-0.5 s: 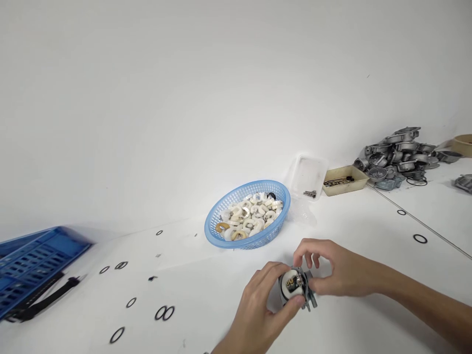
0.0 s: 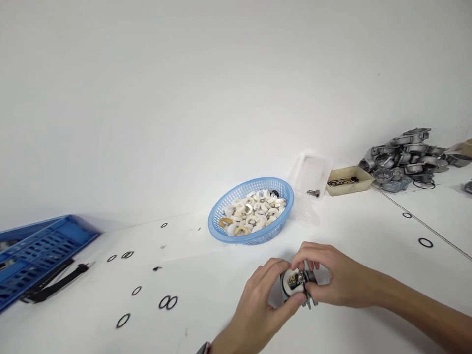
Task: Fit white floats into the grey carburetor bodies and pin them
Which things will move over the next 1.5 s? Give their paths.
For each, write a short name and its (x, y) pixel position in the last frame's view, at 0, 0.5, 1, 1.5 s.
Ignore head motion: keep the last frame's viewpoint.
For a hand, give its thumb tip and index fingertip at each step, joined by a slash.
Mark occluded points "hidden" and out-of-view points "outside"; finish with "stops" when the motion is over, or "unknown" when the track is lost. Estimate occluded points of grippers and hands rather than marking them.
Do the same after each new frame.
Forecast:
grey carburetor body with white float: (297, 285) (297, 284) (299, 283) (402, 185)
left hand: (298, 289)/(297, 274) (302, 291)/(299, 276) (272, 263)/(276, 259) (283, 272)/(283, 268)
right hand: (311, 289)/(296, 279) (313, 291)/(294, 282) (305, 310)/(281, 263) (393, 188)/(398, 172)

